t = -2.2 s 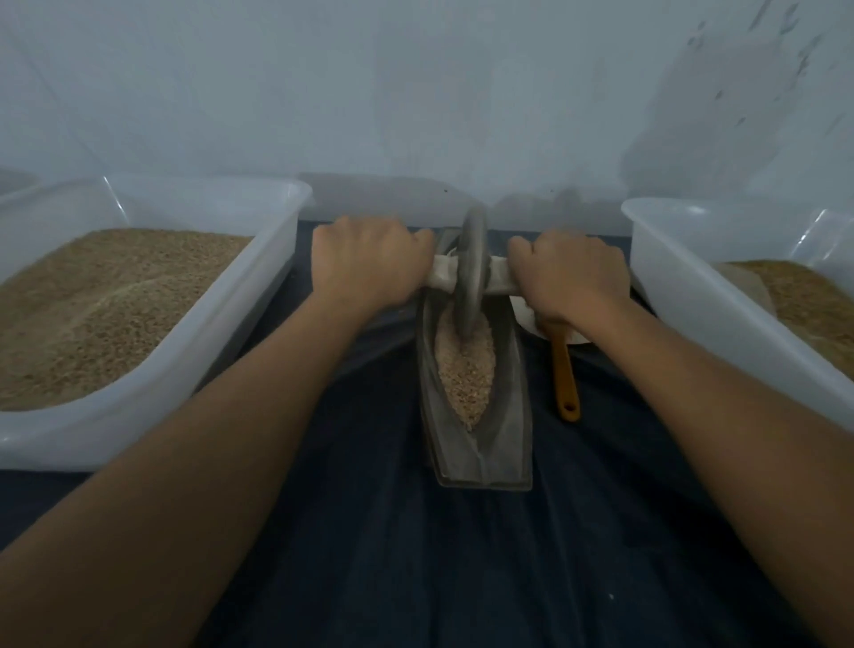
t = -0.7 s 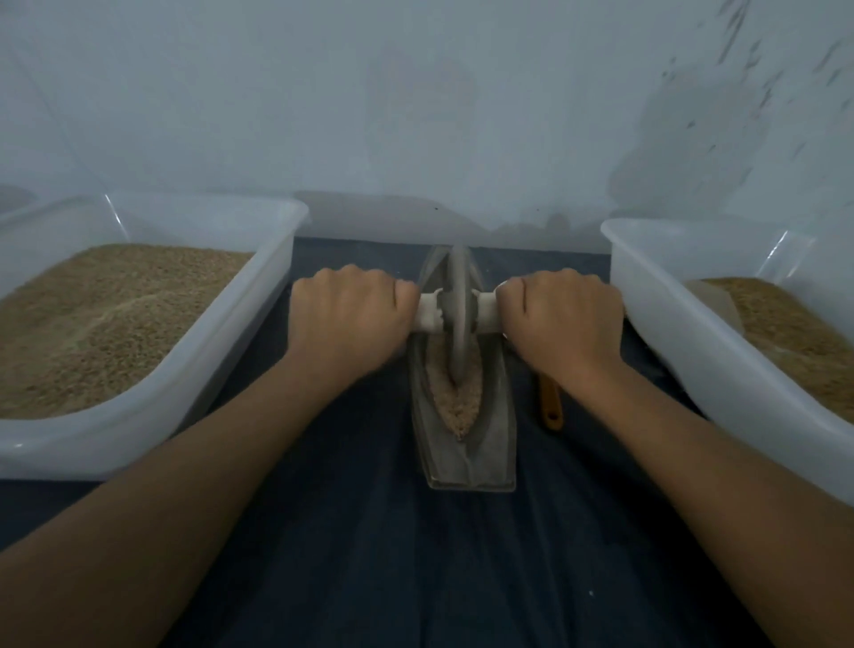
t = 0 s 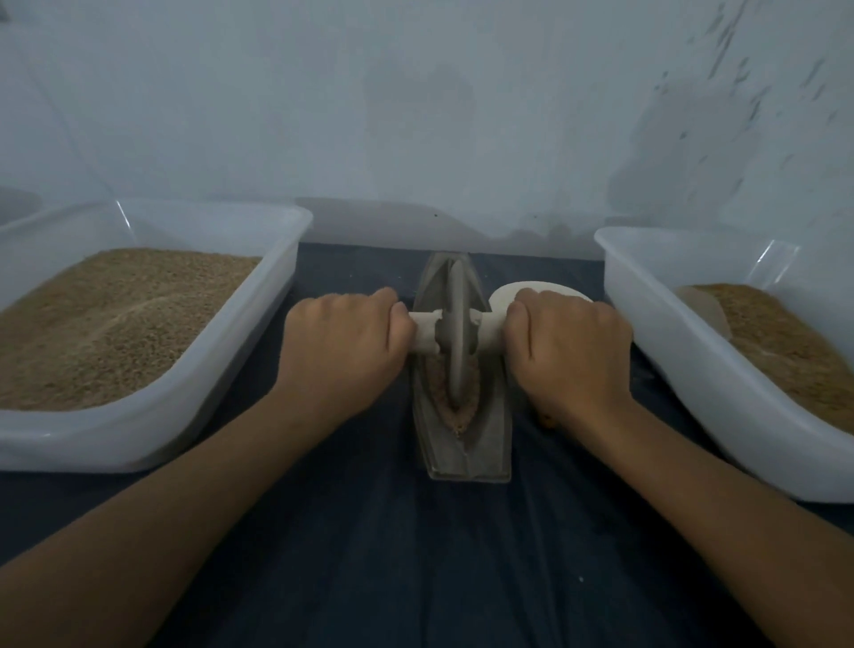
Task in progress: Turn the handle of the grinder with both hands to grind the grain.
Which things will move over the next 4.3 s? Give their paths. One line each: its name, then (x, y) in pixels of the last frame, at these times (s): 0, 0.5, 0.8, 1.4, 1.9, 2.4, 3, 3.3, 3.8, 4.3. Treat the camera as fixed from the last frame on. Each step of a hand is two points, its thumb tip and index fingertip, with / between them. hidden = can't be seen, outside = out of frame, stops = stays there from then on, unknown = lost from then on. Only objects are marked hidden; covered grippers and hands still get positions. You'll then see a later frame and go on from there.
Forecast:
metal grinding wheel with wrapped handle: (458, 331) (453, 309) (466, 336) (451, 302) (455, 306) (462, 332) (458, 290) (460, 335) (455, 293) (458, 333)
left hand: (389, 312)/(374, 332) (393, 297)/(388, 301) (397, 308)/(376, 333) (391, 291)/(383, 294) (387, 294)/(384, 298) (390, 315)/(372, 331) (410, 258)/(386, 275) (384, 313)/(365, 337) (402, 266)/(384, 275) (384, 313)/(369, 338)
right hand: (523, 297)/(539, 341) (507, 276)/(527, 318) (535, 308)/(545, 348) (507, 269)/(525, 313) (508, 276)/(529, 312) (529, 303)/(542, 343) (504, 268)/(523, 298) (529, 302)/(540, 344) (504, 264)/(523, 296) (527, 302)/(541, 346)

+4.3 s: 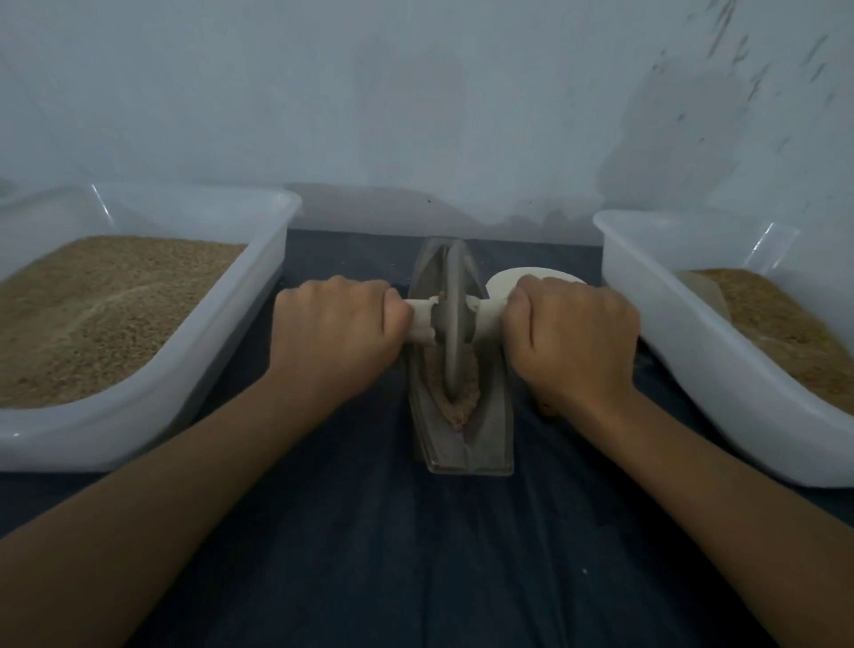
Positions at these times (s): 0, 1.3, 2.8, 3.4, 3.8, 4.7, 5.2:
metal grinding wheel with wrapped handle: (455, 319) (456, 286) (453, 286) (456, 321) (452, 275) (455, 299) (455, 286)
left hand: (378, 300)/(363, 326) (393, 263)/(381, 271) (404, 261)/(374, 277) (381, 304)/(360, 335) (397, 248)/(373, 269) (381, 275)/(370, 299) (405, 249)/(381, 279)
right hand: (527, 287)/(541, 332) (509, 258)/(527, 297) (507, 253)/(523, 287) (526, 284)/(538, 318) (499, 254)/(511, 281) (517, 268)/(532, 309) (515, 268)/(530, 292)

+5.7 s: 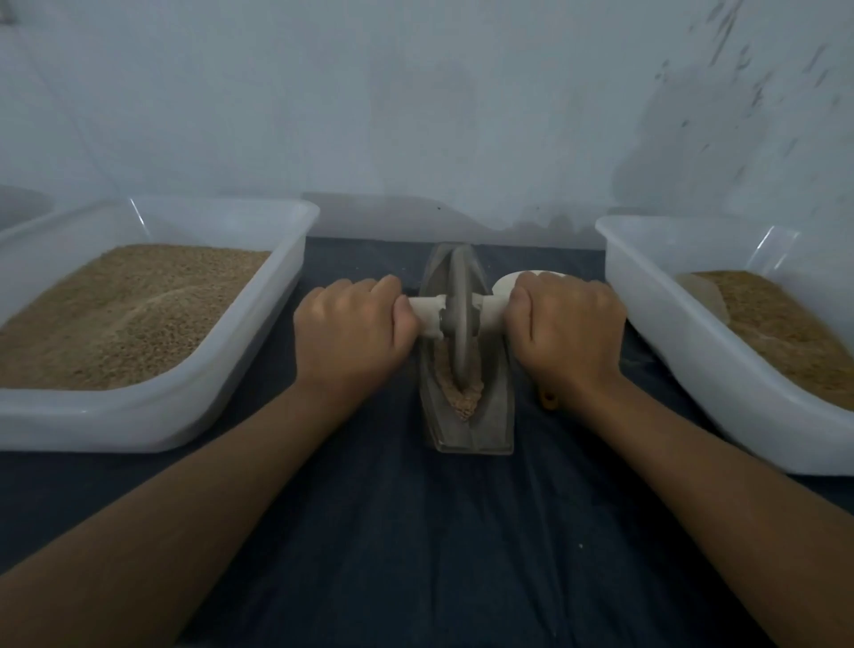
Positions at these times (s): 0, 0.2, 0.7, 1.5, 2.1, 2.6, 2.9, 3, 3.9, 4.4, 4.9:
metal grinding wheel with wrapped handle: (460, 315) (460, 292) (462, 309) (459, 279) (457, 322) (458, 284) (459, 306) (460, 313) (465, 297) (462, 296) (464, 325)
left hand: (393, 293)/(379, 320) (401, 265)/(386, 289) (395, 288)/(382, 315) (393, 262)/(389, 262) (385, 304)/(377, 326) (392, 265)/(392, 281) (388, 286)/(381, 314) (387, 294)/(379, 320) (397, 271)/(389, 295) (416, 263)/(399, 237) (410, 319)/(383, 259)
right hand: (525, 279)/(539, 318) (511, 256)/(529, 296) (527, 278)/(538, 319) (504, 245)/(522, 285) (529, 288)/(540, 320) (516, 252)/(531, 296) (522, 274)/(533, 313) (531, 284)/(541, 318) (520, 270)/(531, 309) (507, 258)/(517, 292) (524, 304)/(525, 288)

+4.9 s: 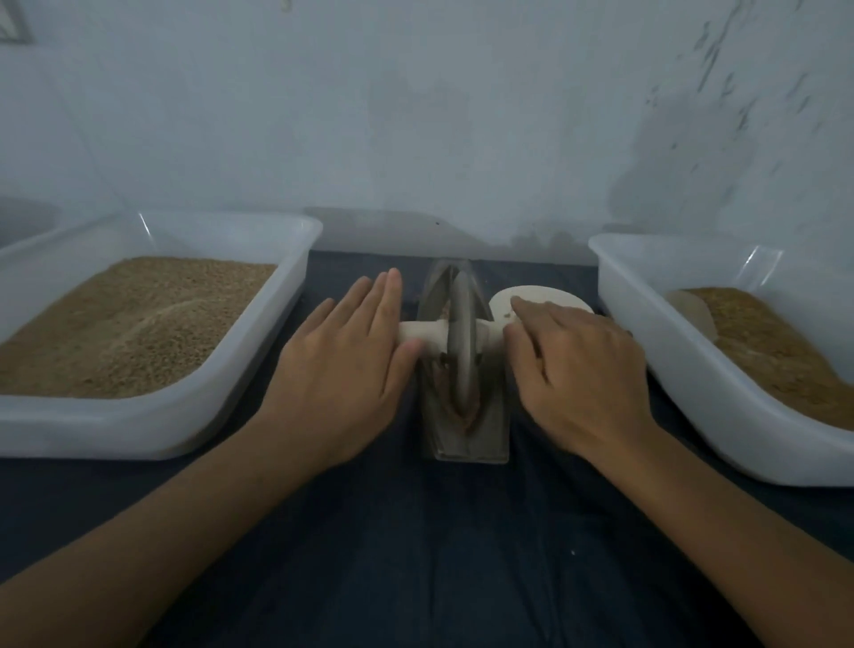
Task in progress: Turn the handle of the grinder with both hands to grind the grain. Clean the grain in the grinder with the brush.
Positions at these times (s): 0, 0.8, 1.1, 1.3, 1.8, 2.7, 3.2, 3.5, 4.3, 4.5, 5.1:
metal grinding wheel with wrapped handle: (462, 339) (460, 328) (458, 323) (456, 283) (458, 324) (455, 301) (448, 294) (441, 291) (410, 248) stops
orange-handled brush: (540, 395) (540, 395) (540, 395) (540, 395) (540, 395) (540, 395) (540, 395) (540, 395) (529, 264) (483, 257) (468, 289)
left hand: (409, 333)/(385, 276) (409, 315)/(392, 276) (414, 304)/(394, 275) (413, 255)/(400, 272) (414, 307)/(395, 268) (424, 284)/(394, 303) (410, 289)/(388, 306) (408, 278)/(381, 334) (373, 254)/(379, 315) (370, 254)/(387, 312) (369, 258)/(388, 319)
right hand: (519, 319)/(520, 304) (517, 304)/(517, 319) (502, 281)/(513, 324) (496, 250)/(508, 298) (509, 292)/(508, 307) (495, 265)/(492, 275) (583, 281)/(566, 268) (564, 375)/(538, 356) (549, 260)/(546, 254) (503, 249)/(505, 248) (506, 244)/(512, 270)

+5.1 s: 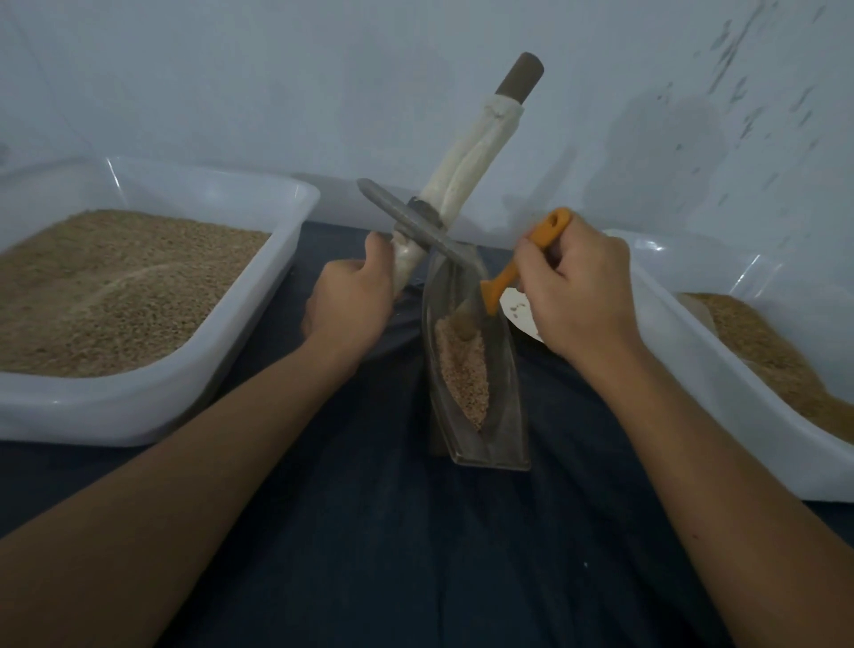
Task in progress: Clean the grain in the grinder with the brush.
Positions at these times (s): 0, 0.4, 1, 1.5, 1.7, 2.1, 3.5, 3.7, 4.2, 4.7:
orange-handled brush: (507, 277) (501, 276) (520, 287) (542, 321) (532, 302) (525, 316) (527, 304) (532, 302) (526, 250) (601, 225)
right hand: (533, 230)/(535, 260) (515, 249)/(524, 278) (536, 242)/(543, 275) (548, 242)/(562, 279) (547, 232)/(568, 264) (532, 243)/(557, 279) (543, 245)/(552, 290) (546, 241)/(552, 286) (536, 226)/(536, 252) (621, 204)/(608, 218)

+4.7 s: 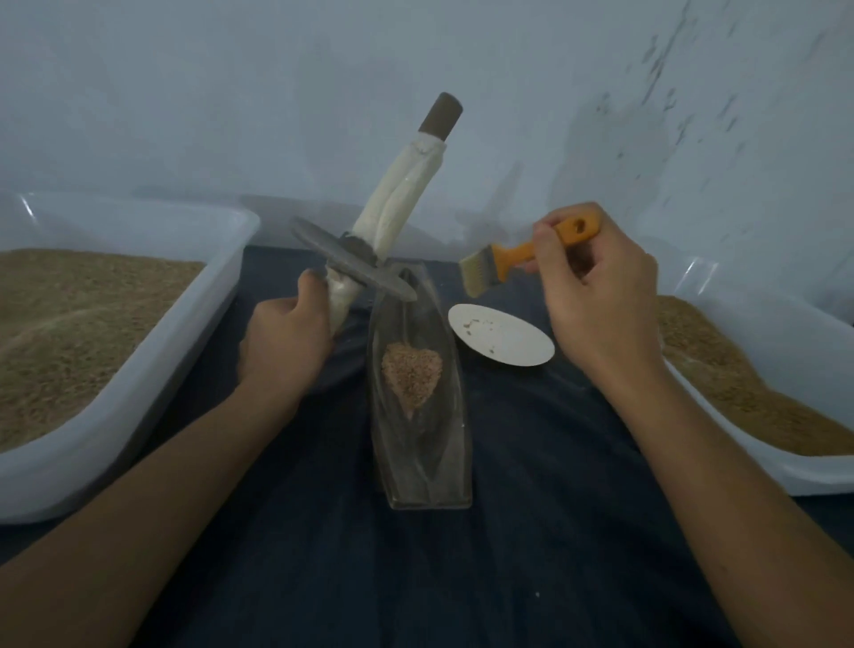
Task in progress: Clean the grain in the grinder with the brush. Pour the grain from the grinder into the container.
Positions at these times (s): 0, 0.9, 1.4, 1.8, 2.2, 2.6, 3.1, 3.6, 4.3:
metal grinding wheel with wrapped handle: (354, 259) (382, 278) (416, 302) (419, 299) (412, 309) (419, 304) (422, 296) (394, 236) (60, 86)
boat-shaped metal grinder trough: (416, 387) (416, 387) (416, 387) (416, 387) (419, 383) (414, 380) (418, 375) (378, 328) outside
orange-handled brush: (526, 251) (504, 389) stops
left hand: (313, 271)/(333, 333) (339, 261)/(339, 321) (358, 296)/(337, 304) (380, 390)/(384, 426) (387, 384)/(397, 417) (379, 380)/(393, 399) (397, 387)/(417, 403) (362, 335)/(388, 355) outside
right hand: (548, 226)/(538, 240) (494, 254)/(462, 198) (452, 311)/(461, 305) (449, 312)/(465, 309) (445, 321)/(459, 314) (447, 314)/(465, 315) (446, 308)/(467, 311) (428, 259)/(440, 253) (143, 148)/(143, 119)

